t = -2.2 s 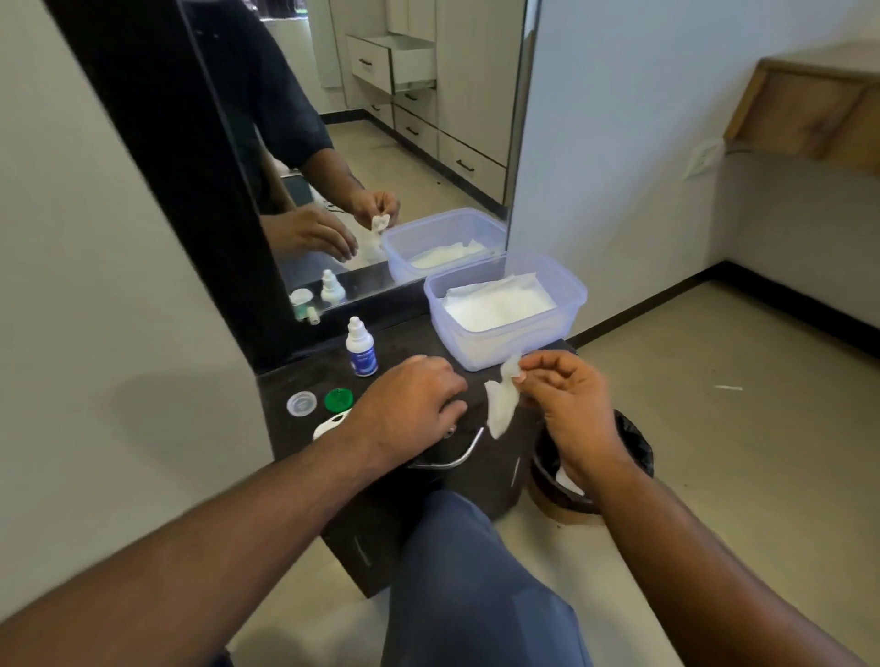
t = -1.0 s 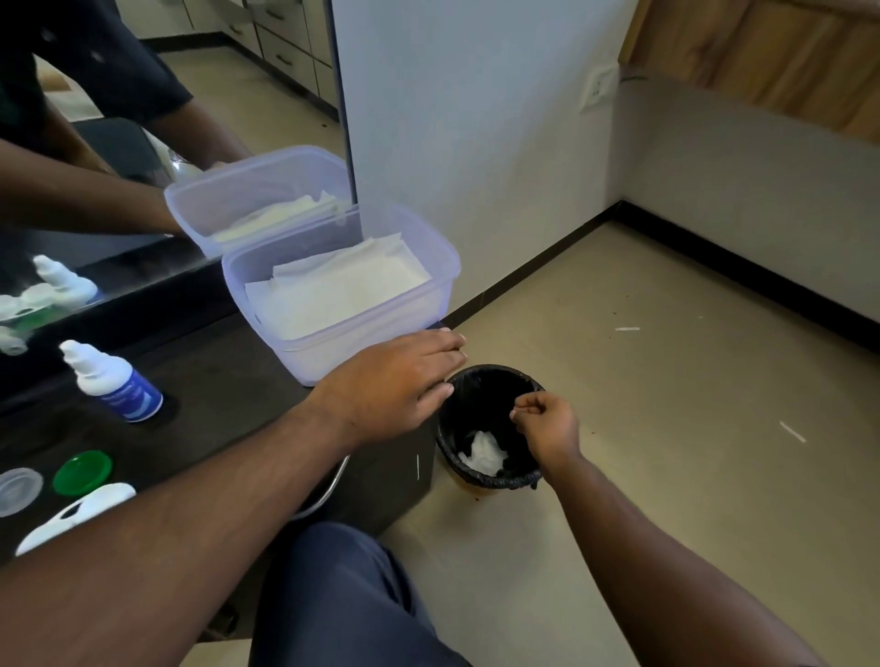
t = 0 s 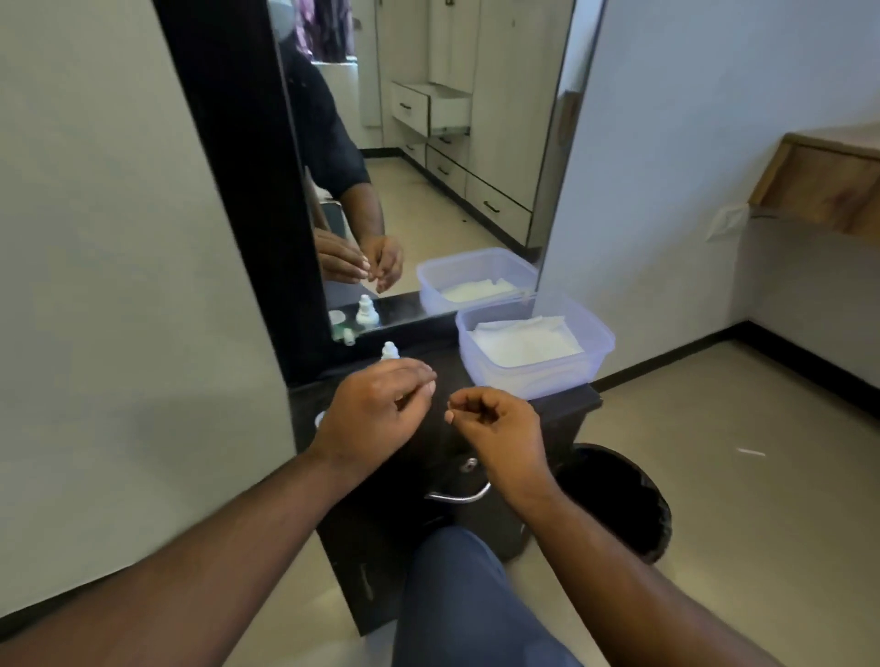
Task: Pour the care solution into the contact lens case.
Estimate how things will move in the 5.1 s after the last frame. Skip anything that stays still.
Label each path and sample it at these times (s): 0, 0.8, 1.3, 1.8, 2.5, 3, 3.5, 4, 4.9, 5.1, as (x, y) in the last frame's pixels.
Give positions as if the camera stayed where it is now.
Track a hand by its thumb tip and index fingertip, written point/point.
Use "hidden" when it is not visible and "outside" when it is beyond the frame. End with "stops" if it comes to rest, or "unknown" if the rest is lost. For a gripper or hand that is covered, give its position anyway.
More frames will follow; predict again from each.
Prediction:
white solution bottle with blue label: (390, 359) (390, 373) (390, 371) (386, 370) (387, 369) (386, 373) (387, 372) (395, 370) (411, 391) (411, 396)
small white bottle cap: (389, 349) (386, 353) (383, 349) (383, 349) (384, 346) (347, 353) (348, 383) (341, 389) stops
left hand: (428, 387)/(434, 380) (390, 356)/(394, 339) (399, 344)/(387, 313) (388, 354)/(384, 317) (390, 350)/(391, 327) (355, 353)/(352, 341) (354, 389)/(352, 371) (351, 455)/(332, 419) (362, 471)/(338, 447) (365, 477)/(332, 431)
right hand: (447, 419)/(449, 405) (374, 387)/(370, 362) (376, 383)/(372, 365) (371, 385)/(369, 362) (370, 385)/(370, 360) (369, 386)/(377, 356) (368, 386)/(377, 360) (379, 383)/(387, 357) (391, 400)/(398, 385) (390, 411)/(391, 388)

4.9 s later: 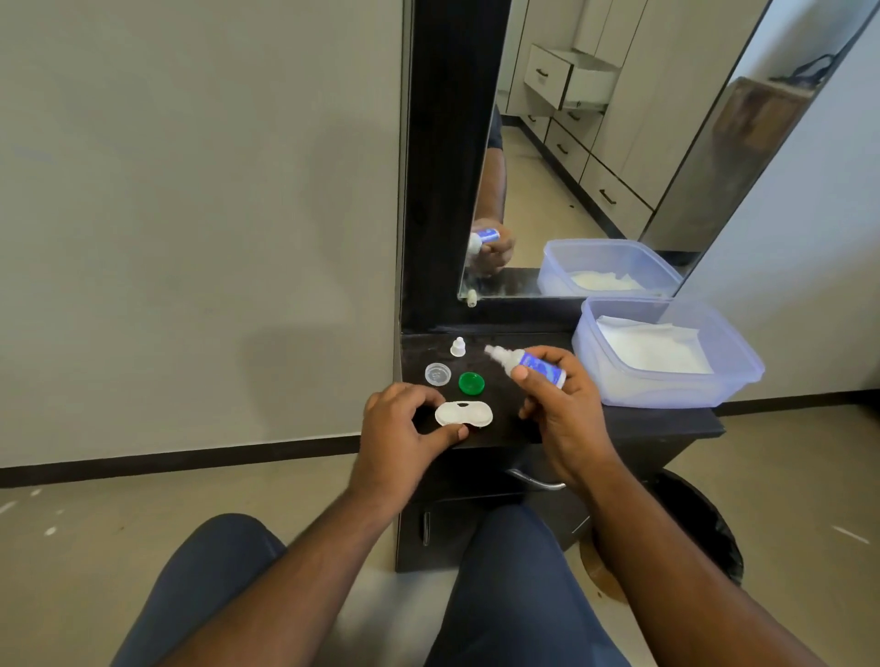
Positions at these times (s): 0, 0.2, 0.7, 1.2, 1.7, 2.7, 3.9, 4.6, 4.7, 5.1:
white solution bottle with blue label: (532, 367) (531, 372) (496, 370) (489, 376) (489, 374) (495, 374) (490, 377) (503, 372) (501, 373) (491, 376)
right hand: (513, 371)/(522, 358) (510, 381)/(514, 360) (483, 376)/(478, 371) (474, 383)/(471, 373) (474, 381)/(474, 372) (482, 379)/(478, 374) (476, 384)/(475, 375) (491, 372)/(488, 370) (490, 374)/(487, 371) (476, 382)/(478, 374)

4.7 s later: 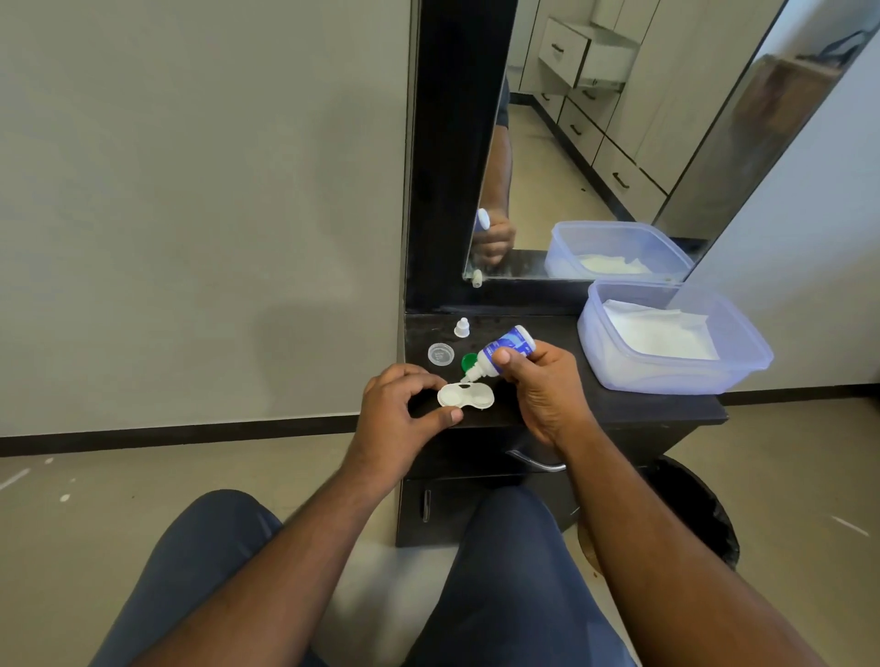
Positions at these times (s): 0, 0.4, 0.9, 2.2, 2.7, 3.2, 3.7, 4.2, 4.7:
white solution bottle with blue label: (502, 353) (492, 357) (490, 358) (524, 349) (521, 351) (525, 349) (526, 347) (520, 352) (532, 342)
right hand: (491, 354)/(488, 351) (477, 362)/(479, 353) (477, 361)/(478, 353) (513, 348)/(512, 343) (507, 349)/(508, 344) (514, 346)/(516, 340) (512, 344)/(518, 339) (506, 349)/(506, 345) (529, 332)/(519, 338)

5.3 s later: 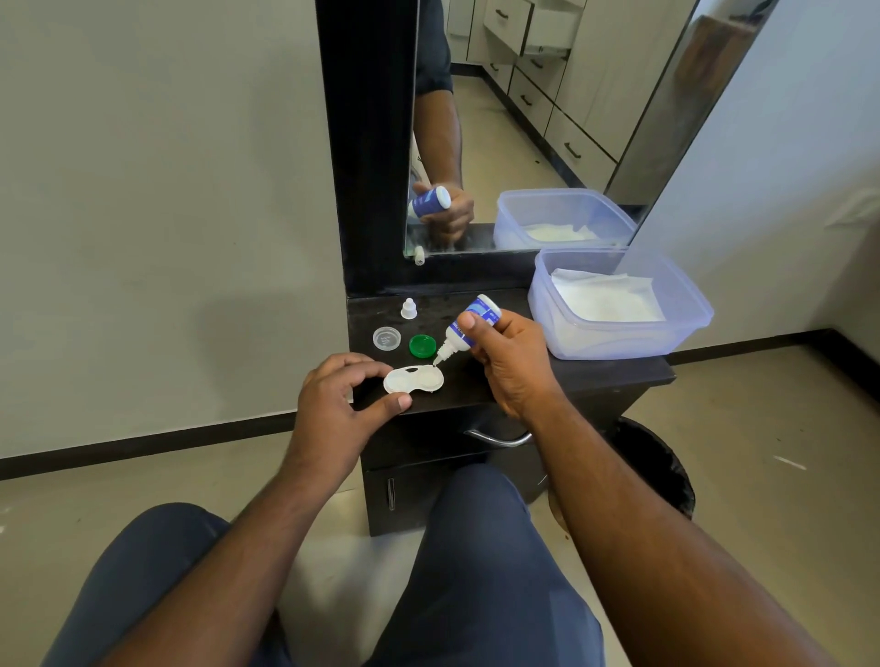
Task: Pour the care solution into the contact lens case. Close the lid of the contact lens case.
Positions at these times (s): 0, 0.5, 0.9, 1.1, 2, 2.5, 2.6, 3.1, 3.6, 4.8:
small white bottle cap: (408, 308) (408, 308) (408, 308) (408, 308) (410, 304) (444, 251) (455, 256) (467, 282) stops
left hand: (408, 394)/(396, 370) (407, 395)/(397, 369) (408, 396)/(398, 372) (408, 398)/(396, 370) (421, 310)/(413, 284) (450, 248)/(452, 235) (459, 250)/(465, 236) (476, 277)/(480, 263) (465, 283)/(480, 264) (487, 281)/(472, 283)
right hand: (457, 318)/(458, 322) (450, 325)/(452, 325) (449, 330)/(450, 327) (458, 322)/(460, 318) (450, 329)/(456, 298) stops

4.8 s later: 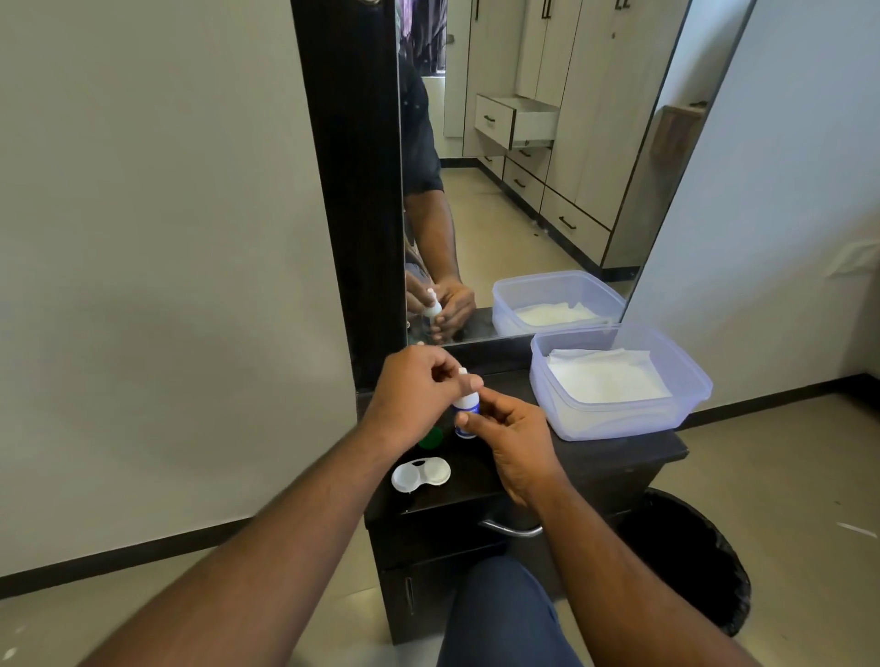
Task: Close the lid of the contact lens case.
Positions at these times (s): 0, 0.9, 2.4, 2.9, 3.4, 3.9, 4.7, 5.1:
clear round lens case lid: hidden (394, 428) (397, 475) (401, 477) (400, 473) (404, 473) hidden hidden
green round lens case lid: (430, 439) (430, 439) (430, 439) (430, 439) (430, 439) (430, 439) (481, 463) (450, 457)
left hand: (481, 374)/(469, 375) (401, 445)/(416, 404) (412, 489)/(404, 473) (374, 463)/(399, 445) (414, 482)/(406, 463) (412, 485)/(411, 473) (417, 480)/(413, 464) (417, 480)/(414, 463)
right hand: (459, 421)/(459, 390) (456, 409)/(474, 378) (431, 483)/(423, 453) (432, 484)/(424, 452) (431, 482)/(425, 451) (433, 484)/(427, 455) (478, 480)/(478, 461) (449, 476)/(448, 451)

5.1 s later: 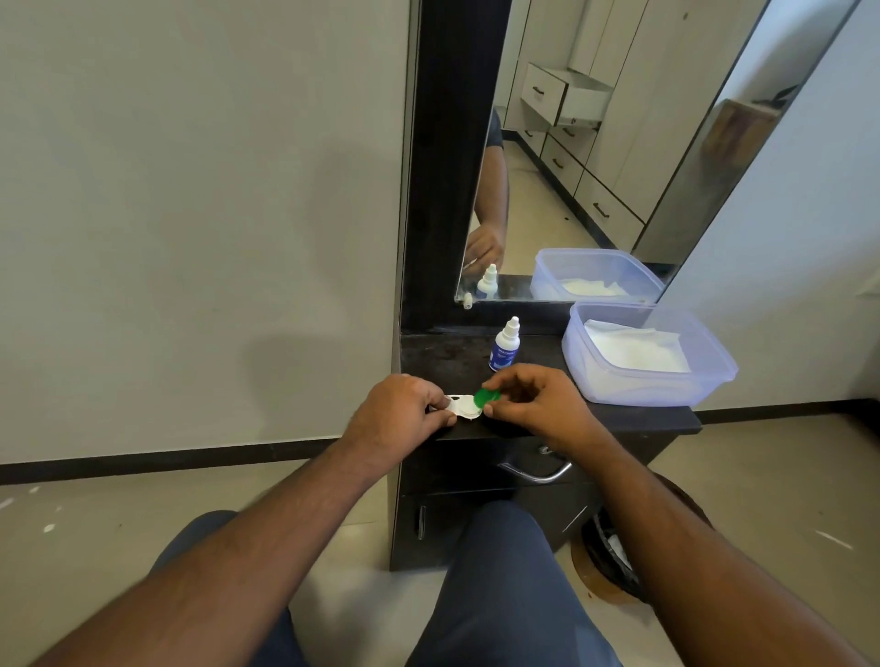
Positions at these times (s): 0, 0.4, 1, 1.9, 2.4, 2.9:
green round lens case lid: (487, 397) (470, 398) stops
right hand: (486, 413)/(486, 392) (474, 416)/(476, 397) (471, 420)/(470, 394) (471, 421)/(470, 382) (464, 419)/(463, 391) (466, 418)/(459, 387)

